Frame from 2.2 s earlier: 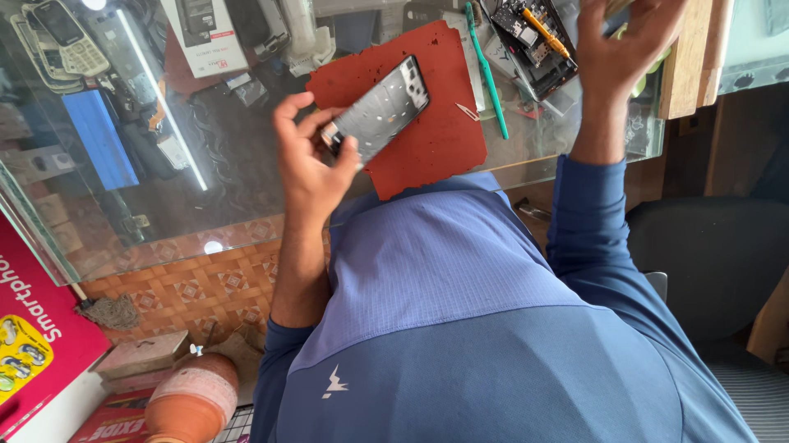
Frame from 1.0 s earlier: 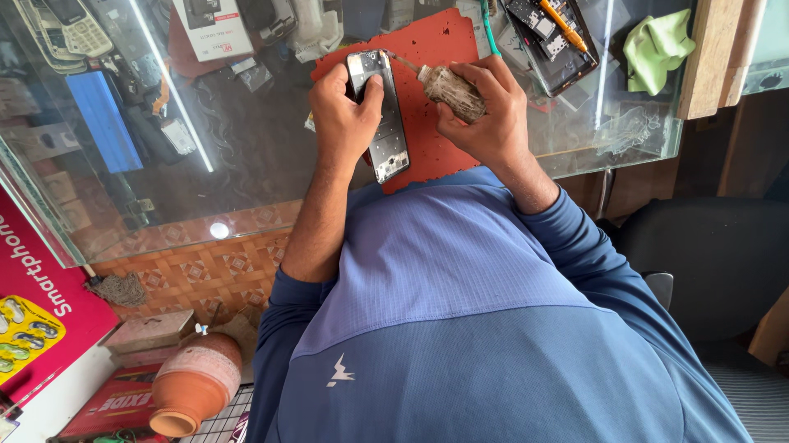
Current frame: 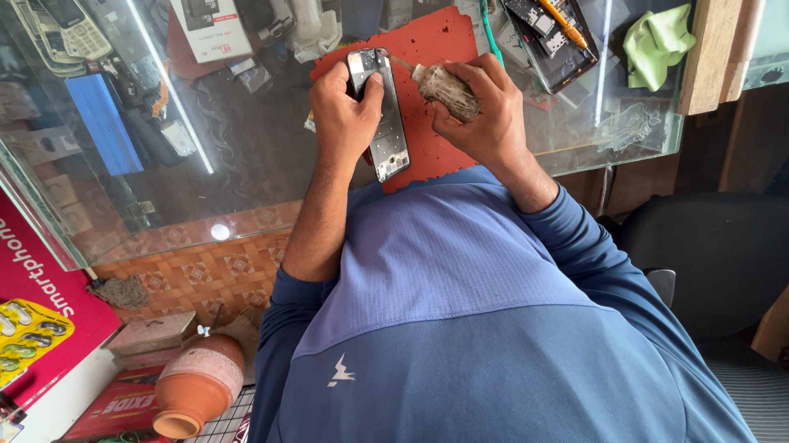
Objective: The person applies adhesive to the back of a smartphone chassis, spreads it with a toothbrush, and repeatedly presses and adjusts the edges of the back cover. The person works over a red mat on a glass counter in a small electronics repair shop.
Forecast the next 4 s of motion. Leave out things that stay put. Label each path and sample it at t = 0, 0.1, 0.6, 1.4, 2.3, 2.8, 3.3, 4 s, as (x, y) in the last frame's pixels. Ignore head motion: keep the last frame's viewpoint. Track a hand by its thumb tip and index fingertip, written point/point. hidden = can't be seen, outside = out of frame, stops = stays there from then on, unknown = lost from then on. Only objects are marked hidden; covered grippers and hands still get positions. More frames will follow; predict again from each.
smartphone chassis: (378, 114) (378, 114) (378, 113) (367, 95) (375, 106) (336, 164) (328, 148) (501, 60)
crusty adhesive bottle with needle tip: (449, 91) (450, 91) (455, 93) (475, 176) (535, 124) (625, 22) outside outside
small metal tweezers: (482, 113) (482, 113) (482, 113) (482, 113) (482, 113) (482, 113) (482, 113) (631, 71)
left hand: (375, 73)/(371, 79) (375, 74)/(371, 80) (375, 72)/(373, 78) (358, 61)/(352, 40) (368, 68)/(365, 43) (322, 127)/(317, 103) (308, 113)/(295, 87) (512, 9)/(509, 2)
right hand: (440, 106)/(451, 64) (441, 105)/(452, 65) (446, 105)/(458, 68) (468, 187)/(475, 157) (526, 134)/(546, 98) outside (462, 59)/(467, 47) (593, 76)/(602, 78)

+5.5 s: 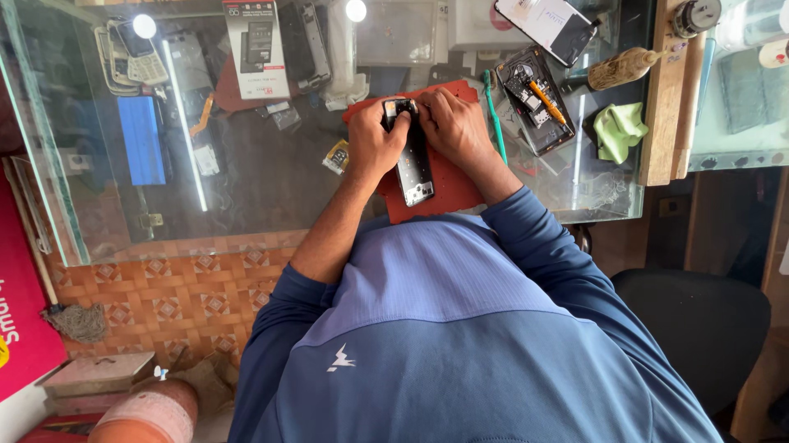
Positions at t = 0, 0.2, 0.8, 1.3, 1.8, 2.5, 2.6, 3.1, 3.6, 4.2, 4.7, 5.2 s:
right hand: (420, 108)/(423, 101) (422, 106)/(423, 100) (424, 104)/(425, 100) (423, 105)/(427, 103) (434, 156)/(436, 151) (436, 156)/(440, 155) (434, 138)/(437, 135) (427, 90)/(431, 86) (423, 99)/(427, 94) (426, 103)/(431, 101) (438, 155)/(440, 151) (429, 111)/(436, 109)

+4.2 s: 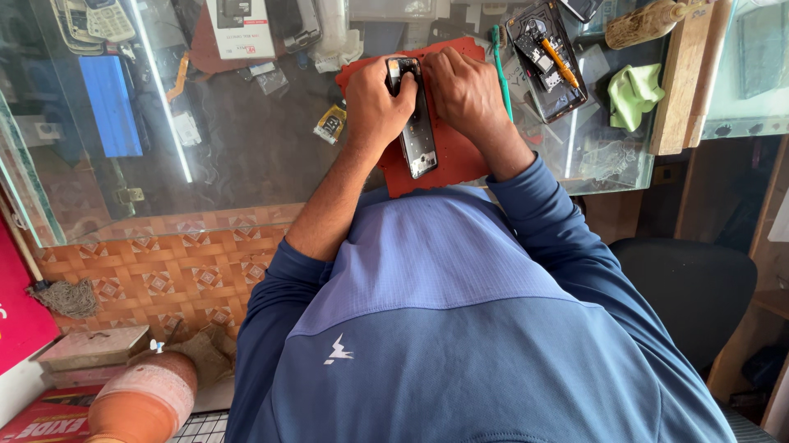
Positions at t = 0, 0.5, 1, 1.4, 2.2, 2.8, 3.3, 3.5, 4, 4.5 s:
right hand: (426, 69)/(432, 67) (439, 128)/(441, 124) (429, 78)/(437, 76) (425, 58)/(431, 56) (425, 63)/(431, 59) (427, 63)/(434, 61) (440, 112)/(442, 108) (441, 136)/(445, 133) (448, 168)/(451, 164) (443, 152)/(447, 150)

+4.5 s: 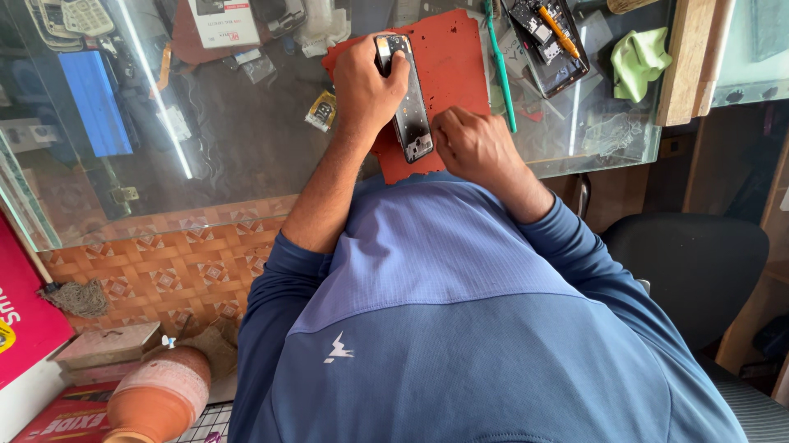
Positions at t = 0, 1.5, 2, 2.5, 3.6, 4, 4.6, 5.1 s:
right hand: (437, 133)/(441, 131) (413, 43)/(423, 38) (413, 45)/(423, 40) (416, 42)/(427, 38) (413, 44)/(423, 36) (412, 47)/(421, 39) stops

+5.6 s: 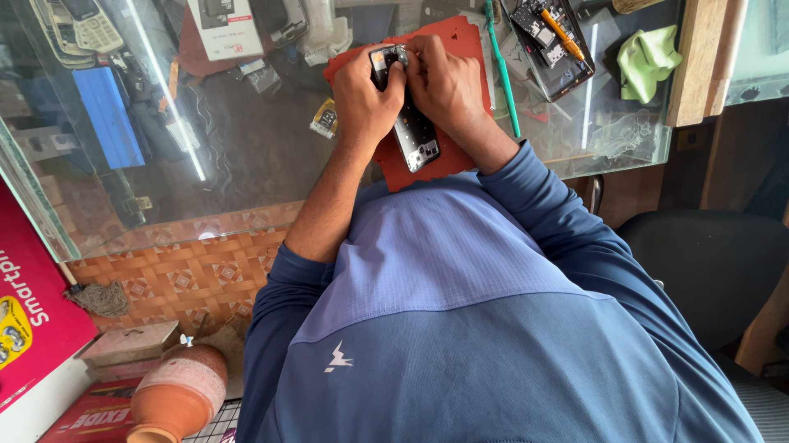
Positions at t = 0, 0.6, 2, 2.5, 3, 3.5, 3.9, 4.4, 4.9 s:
right hand: (408, 56)/(417, 49) (409, 57)/(419, 50) (408, 56)/(413, 49) (407, 54)/(412, 49) (418, 57)/(424, 56) (432, 96)/(437, 91) (450, 151)/(456, 149) (449, 148)/(452, 145) (428, 84)/(433, 78)

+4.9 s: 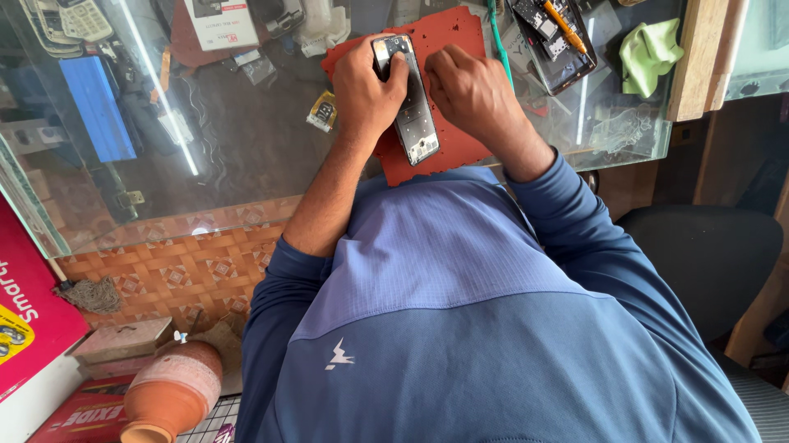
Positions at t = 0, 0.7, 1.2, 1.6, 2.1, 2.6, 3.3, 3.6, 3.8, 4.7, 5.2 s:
smartphone chassis: (407, 100) (406, 100) (406, 102) (408, 102) (409, 104) (410, 100) (379, 110) (248, 209) (233, 229) (379, 109) (388, 104)
left hand: (400, 53)/(394, 41) (401, 54)/(396, 45) (402, 54)/(397, 43) (402, 53)/(398, 45) (404, 57)/(400, 45) (409, 51)/(405, 38) (368, 62)/(361, 49) (219, 178)/(204, 167) (200, 205)/(188, 195) (372, 62)/(368, 51) (382, 58)/(378, 47)
right hand: (429, 76)/(434, 70) (414, 39)/(417, 31) (414, 40)/(419, 35) (412, 41)/(417, 37) (418, 45)/(423, 38) (422, 45)/(428, 30) (386, 57)/(390, 42) (229, 172)/(227, 156) (207, 198)/(198, 181) (383, 53)/(390, 47) (400, 45)/(403, 38)

